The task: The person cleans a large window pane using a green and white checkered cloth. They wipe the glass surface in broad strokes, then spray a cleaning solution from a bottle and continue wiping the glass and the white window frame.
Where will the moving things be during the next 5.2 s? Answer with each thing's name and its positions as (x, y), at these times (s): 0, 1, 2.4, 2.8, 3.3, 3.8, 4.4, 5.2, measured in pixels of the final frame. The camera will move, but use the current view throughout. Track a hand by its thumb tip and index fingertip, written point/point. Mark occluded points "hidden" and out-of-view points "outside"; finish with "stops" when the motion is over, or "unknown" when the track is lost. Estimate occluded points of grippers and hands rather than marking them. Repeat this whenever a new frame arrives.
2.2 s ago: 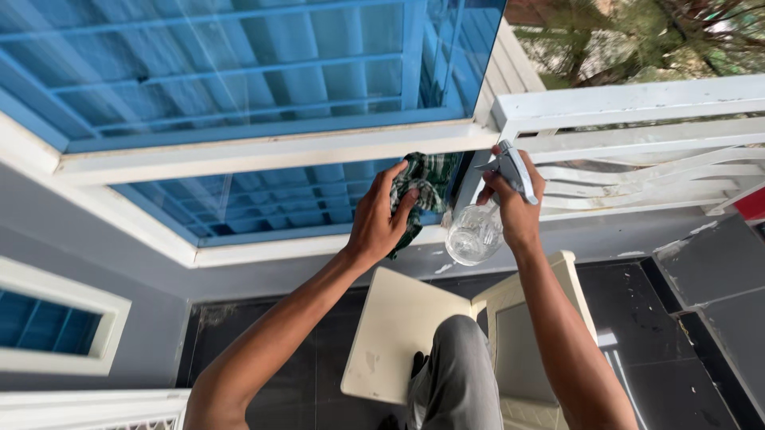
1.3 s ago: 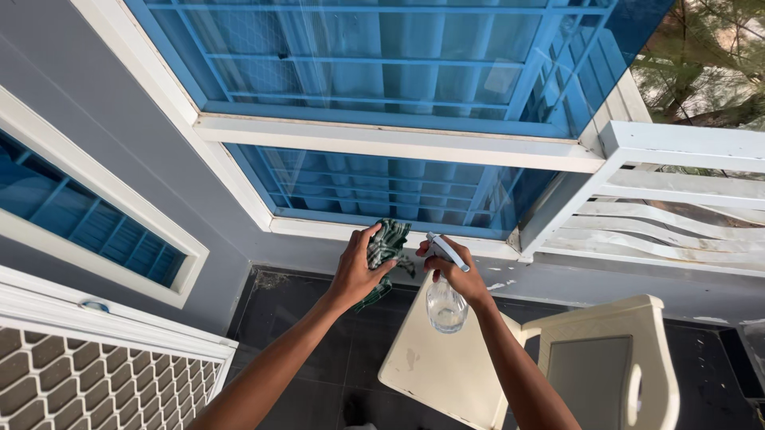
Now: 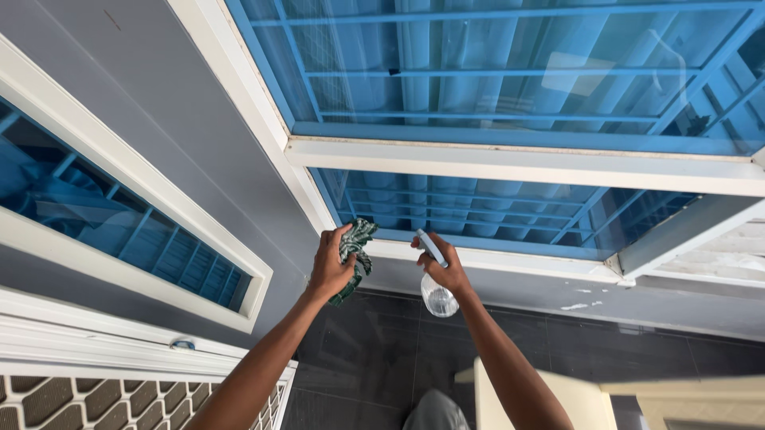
green and white checkered cloth: (353, 253) (351, 226) (376, 228) (392, 235) (430, 234) (421, 215) (405, 217) (428, 229)
clear spray bottle with grey trigger: (438, 284) (391, 227) (468, 241) (479, 253) (481, 266) (488, 253) (442, 224) (470, 250)
left hand: (354, 254)/(350, 222) (348, 227)/(336, 203) (373, 227)/(363, 204) (390, 229)/(377, 209) (433, 233)/(425, 206) (424, 228)/(432, 213) (418, 229)/(420, 218) (438, 235)/(441, 221)
right hand: (427, 256)/(416, 241) (379, 203)/(373, 197) (467, 223)/(462, 213) (477, 238)/(469, 222) (483, 252)/(477, 236) (493, 239)/(485, 226) (450, 210)/(441, 195) (476, 222)/(470, 207)

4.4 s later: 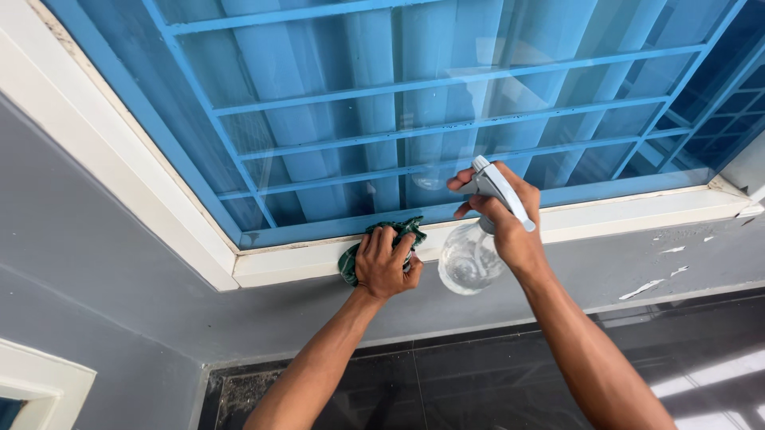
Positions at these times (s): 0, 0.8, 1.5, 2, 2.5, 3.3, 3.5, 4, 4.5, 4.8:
green and white checkered cloth: (385, 245) (428, 258) (629, 334) outside outside (499, 235) (467, 100) (368, 65) (443, 42) (398, 39)
clear spray bottle with grey trigger: (476, 242) (536, 281) (714, 402) outside outside hidden hidden hidden hidden hidden
left hand: (410, 261)/(411, 243) (446, 265)/(449, 241) (618, 339)/(678, 316) outside outside (487, 183)/(508, 138) (363, 104)/(367, 58) (99, 64)/outside (107, 77)/(74, 5) (101, 73)/outside
right hand: (487, 211)/(463, 187) (539, 225)/(521, 200) (710, 348)/(702, 322) outside outside (516, 197)/(532, 180) (519, 78)/(508, 49) (305, 53)/outside outside (350, 29)/outside

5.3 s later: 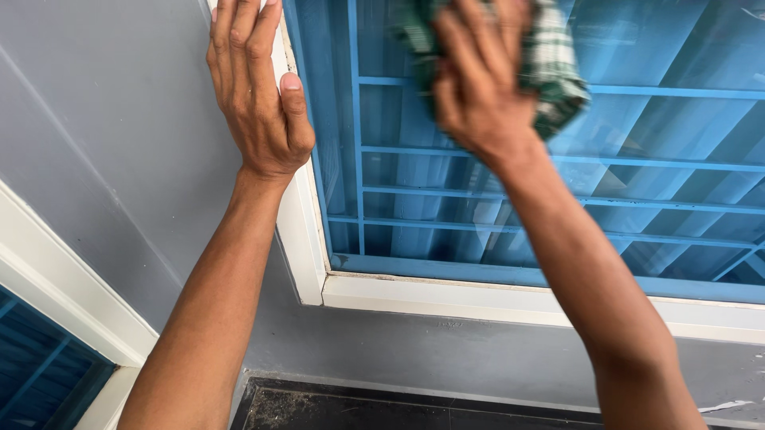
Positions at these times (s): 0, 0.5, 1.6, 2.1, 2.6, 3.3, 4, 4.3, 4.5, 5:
green and white checkered cloth: (508, 66) (477, 71) (379, 67) (373, 180) (385, 173) (393, 84) (373, 219) (396, 61) (395, 94) (376, 242)
left hand: (288, 78)/(278, 3) (301, 69)/outside (279, 74)/(267, 14) (288, 54)/(290, 72) (290, 63)/(283, 28) (285, 57)/(290, 38) (283, 57)/(284, 24) (281, 55)/(280, 20) (284, 54)/(284, 21) (291, 57)/(274, 6)
right hand: (457, 64)/(450, 19) (429, 64)/(441, 4) (331, 95)/(300, 42) (369, 208)/(335, 174) (352, 199)/(325, 162) (328, 98)/(310, 39) (370, 233)/(347, 217) (353, 69)/(337, 31) (350, 129)/(329, 77) (375, 259)/(352, 249)

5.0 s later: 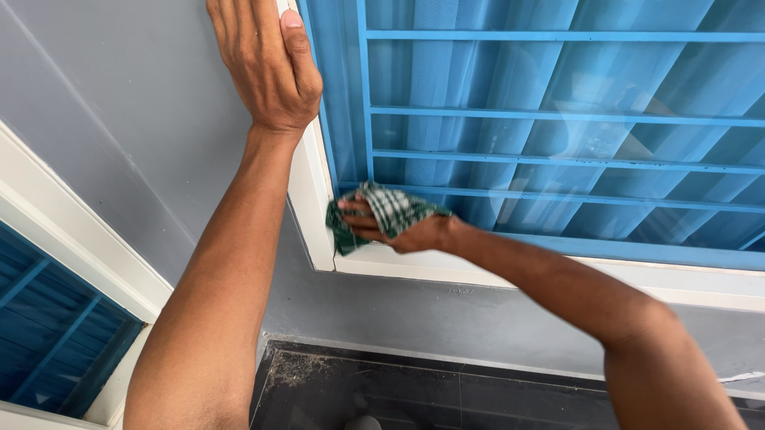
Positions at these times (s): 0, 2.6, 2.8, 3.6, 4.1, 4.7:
green and white checkered cloth: (380, 217) hidden hidden (473, 55) (423, 58) (628, 61)

